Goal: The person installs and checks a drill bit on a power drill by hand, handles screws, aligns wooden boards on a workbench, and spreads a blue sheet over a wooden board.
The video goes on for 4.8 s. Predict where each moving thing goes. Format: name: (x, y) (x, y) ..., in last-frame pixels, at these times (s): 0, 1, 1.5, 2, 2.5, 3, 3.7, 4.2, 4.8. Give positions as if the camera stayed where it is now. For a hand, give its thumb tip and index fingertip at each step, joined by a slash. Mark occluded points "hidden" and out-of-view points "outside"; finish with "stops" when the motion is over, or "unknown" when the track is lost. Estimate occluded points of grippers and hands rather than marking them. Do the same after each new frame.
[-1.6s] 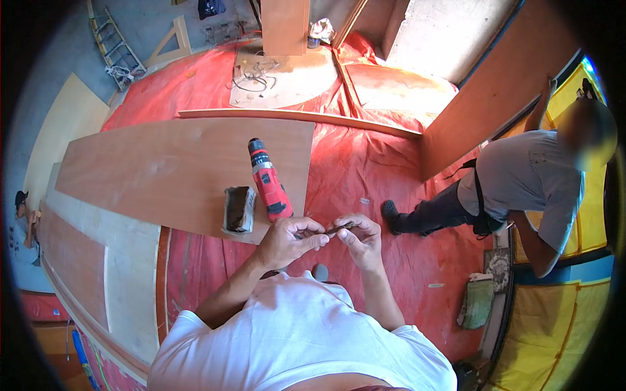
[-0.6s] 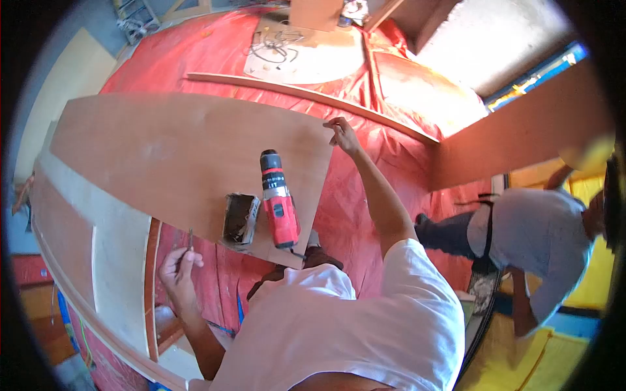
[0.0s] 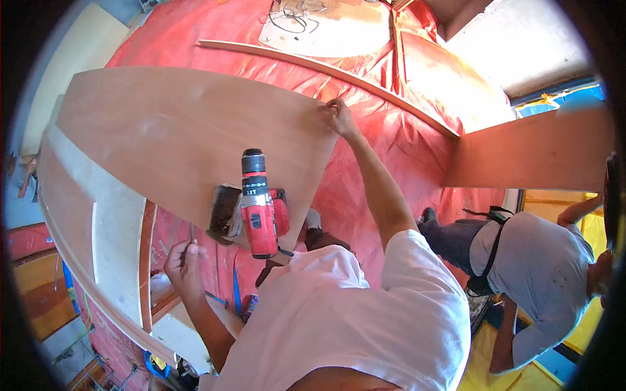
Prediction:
metal drill bit: (192, 237) (194, 235) (190, 243) (217, 221) (286, 245) (293, 246) (290, 244) (282, 233) (276, 234)
left hand: (192, 245)/(193, 244) (194, 246)/(196, 245) (193, 245)/(196, 241) (215, 234)/(218, 228) (276, 249)/(273, 241) (281, 246)/(278, 236) (275, 247)/(272, 238) (267, 245)/(264, 234) (264, 246)/(262, 238)
right hand: (331, 109)/(331, 103) (320, 109)/(323, 102) (356, 128)/(358, 124) (348, 180)/(349, 176) (307, 256)/(295, 243) (316, 259)/(309, 246) (310, 253)/(303, 244) (300, 233)/(293, 218) (293, 234)/(291, 218)

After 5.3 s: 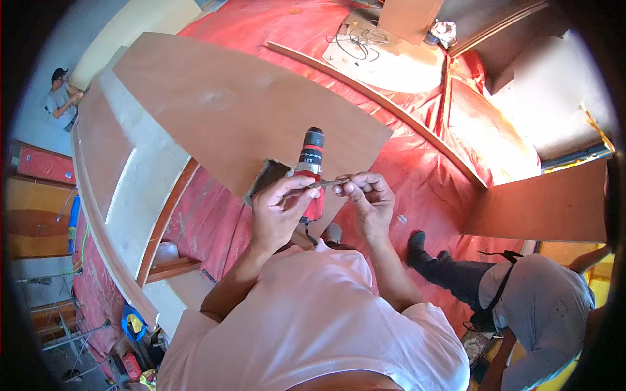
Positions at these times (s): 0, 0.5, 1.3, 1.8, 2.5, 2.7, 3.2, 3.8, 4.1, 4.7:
red cordless drill: (310, 170) (310, 170) (310, 170) (310, 170) (302, 180) (305, 181) (352, 172) (370, 185) (370, 183) (336, 127)
metal drill bit: (328, 184) (324, 183) (324, 183) (323, 183) (277, 163) (256, 157) (197, 143) (194, 130) (191, 135) hidden
left hand: (311, 192)/(310, 180) (309, 189)/(308, 176) (312, 183)/(310, 172) (307, 176)/(309, 167) (264, 160)/(273, 150) (278, 173)/(274, 154) (195, 149)/(204, 135) (193, 137)/(199, 117) (193, 139)/(199, 121) (245, 235)/(246, 231)
right hand: (348, 187)/(353, 180) (345, 187)/(344, 183) (342, 188)/(340, 186) (336, 194)/(333, 188) (302, 214)/(325, 180) (296, 201)/(308, 177) (331, 213)/(334, 194) (365, 230)/(341, 203) (365, 223)/(340, 206) (319, 147)/(318, 136)

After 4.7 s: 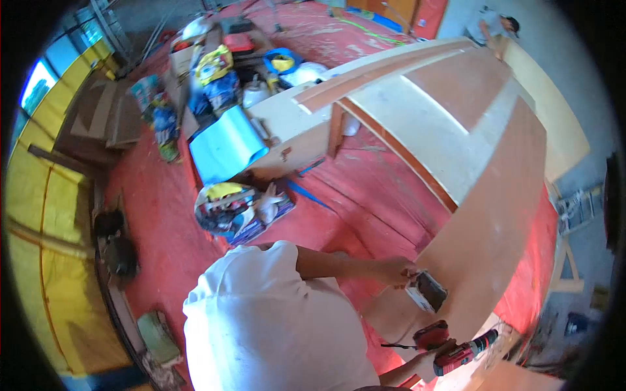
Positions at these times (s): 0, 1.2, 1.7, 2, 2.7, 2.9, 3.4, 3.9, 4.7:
red cordless drill: (458, 356) hidden hidden hidden (485, 323) (485, 323) (485, 323) hidden hidden
metal drill bit: hidden (314, 211) (272, 238) (261, 229) (286, 225) (302, 227) (314, 221) (312, 166) (309, 103)
left hand: (409, 282)/(410, 281) (314, 218)/(310, 222) (267, 239)/(270, 238) (249, 222)/(252, 222) (279, 215)/(280, 216) (295, 220)/(299, 220) (309, 214)/(310, 215) (317, 177)/(318, 181) (299, 93)/(303, 97)
right hand: (450, 344)/(457, 344) (310, 220)/(312, 212) (266, 244)/(271, 242) (264, 234)/(269, 236) (282, 227)/(284, 225) (298, 230)/(300, 230) (313, 224)/(311, 220) (320, 188)/(317, 186) (310, 106)/(310, 105)

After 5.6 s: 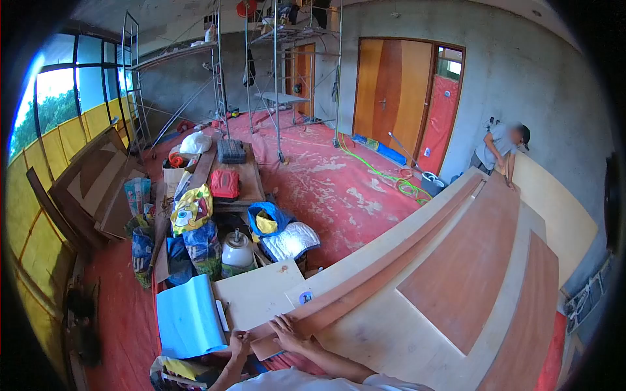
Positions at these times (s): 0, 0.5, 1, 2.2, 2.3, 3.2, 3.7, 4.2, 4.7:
blue sheet: (191, 318) (191, 318) (191, 318) (191, 318) (191, 318) (190, 322) (182, 312) (160, 296) (193, 249)
long narrow wooden strip: (391, 259) (392, 259) (389, 259) (357, 284) (357, 283) (352, 290) (352, 288) (355, 287) (365, 275)
left hand: (245, 332)/(244, 334) (240, 335)/(245, 344) (240, 335)/(245, 343) (232, 362)/(237, 367) (228, 365)/(233, 369) (209, 348)/(213, 351) (185, 332)/(189, 335) (143, 294)/(143, 289) (142, 239)/(144, 232)
right hand: (274, 340)/(271, 321) (276, 338)/(271, 322) (277, 339)/(272, 321) (269, 334)/(265, 318) (267, 332)/(264, 319) (259, 323)/(264, 319) (260, 323)/(264, 318) (262, 322)/(264, 318) (278, 318)/(285, 310)

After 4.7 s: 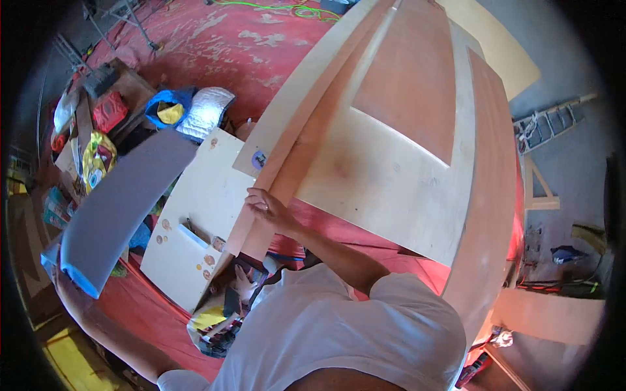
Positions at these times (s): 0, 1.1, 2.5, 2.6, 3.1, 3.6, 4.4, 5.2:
blue sheet: (117, 207) (366, 176) (342, 157) (342, 157) (371, 159) (385, 172) (389, 190) (472, 222)
try square with wooden handle: (196, 235) (196, 235) (182, 209) (195, 190) (390, 150) (444, 226) (449, 248) (528, 257)
long narrow wooden strip: (311, 103) (324, 91) stops
left hand: (72, 267)/(68, 256) (314, 147)/(304, 132) (190, 228)/(194, 236) (207, 223)/(209, 225) (325, 211)/(324, 223) (324, 187)/(323, 194) (324, 216)/(323, 220) (432, 246)/(434, 255)
right hand: (249, 207)/(249, 191) (445, 196)/(450, 188) (212, 209)/(218, 187) (211, 199)/(223, 179) (398, 180)/(402, 164) (427, 236)/(427, 234) (429, 255)/(428, 251) (513, 260)/(516, 257)

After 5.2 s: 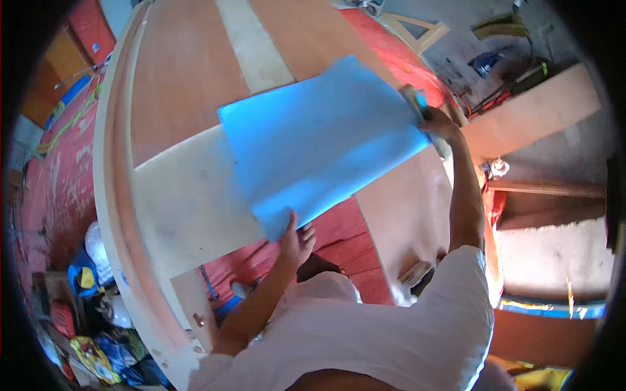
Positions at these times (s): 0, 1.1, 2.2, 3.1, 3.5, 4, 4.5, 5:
metal drill bit: hidden hidden (153, 345) (161, 339) (161, 343) (164, 346) (167, 336) (152, 342)
blue sheet: (318, 142) (310, 114) stops
try square with wooden handle: (425, 117) hidden (336, 118) stops
left hand: (290, 213)/(302, 219) (198, 351)/(202, 347) (153, 351)/(155, 343) (155, 341)/(158, 340) (158, 346)/(161, 343) (160, 348)/(163, 346) (164, 346)/(168, 339) (155, 349)/(154, 345)
right hand: (418, 127)/(420, 119) (216, 269)/(207, 262) (154, 347)/(148, 343) (165, 337)/(164, 335) (163, 346)/(160, 343) (164, 346)/(161, 344) (168, 338)/(165, 338) (151, 345)/(148, 343)

